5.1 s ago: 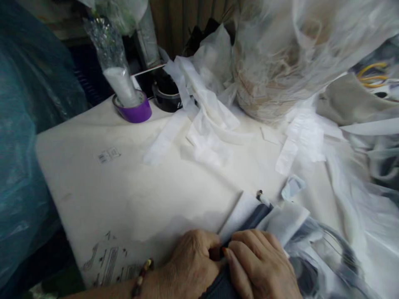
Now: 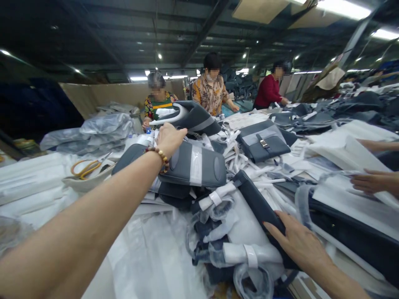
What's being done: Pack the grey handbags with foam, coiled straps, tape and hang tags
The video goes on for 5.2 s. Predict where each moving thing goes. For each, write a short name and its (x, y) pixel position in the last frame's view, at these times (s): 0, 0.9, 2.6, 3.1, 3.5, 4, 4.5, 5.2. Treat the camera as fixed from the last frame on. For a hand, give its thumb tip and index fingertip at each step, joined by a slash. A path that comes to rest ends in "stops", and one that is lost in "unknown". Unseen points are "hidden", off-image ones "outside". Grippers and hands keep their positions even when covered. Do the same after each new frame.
left hand: (184, 131)/(174, 129) (204, 228)/(202, 229) unknown

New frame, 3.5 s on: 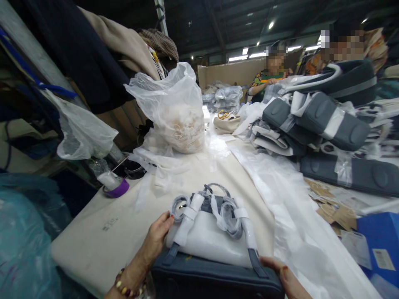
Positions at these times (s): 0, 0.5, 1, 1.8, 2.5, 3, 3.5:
grey handbag with white foam and coiled straps: (213, 245) (212, 239) (212, 226) (212, 224) (212, 224) (215, 231) (214, 233)
left hand: (176, 217)/(181, 210) (182, 230)/(187, 214) (188, 202)/(187, 205) (189, 207)/(193, 212) unknown

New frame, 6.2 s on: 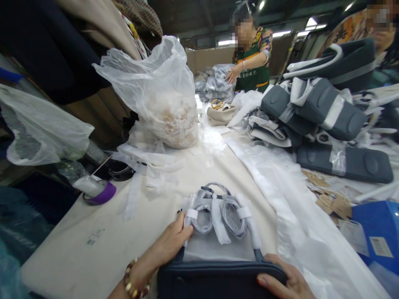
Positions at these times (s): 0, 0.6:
left hand: (191, 228)/(194, 222) (187, 227)/(184, 217)
right hand: (258, 273)/(261, 279) (252, 258)/(254, 265)

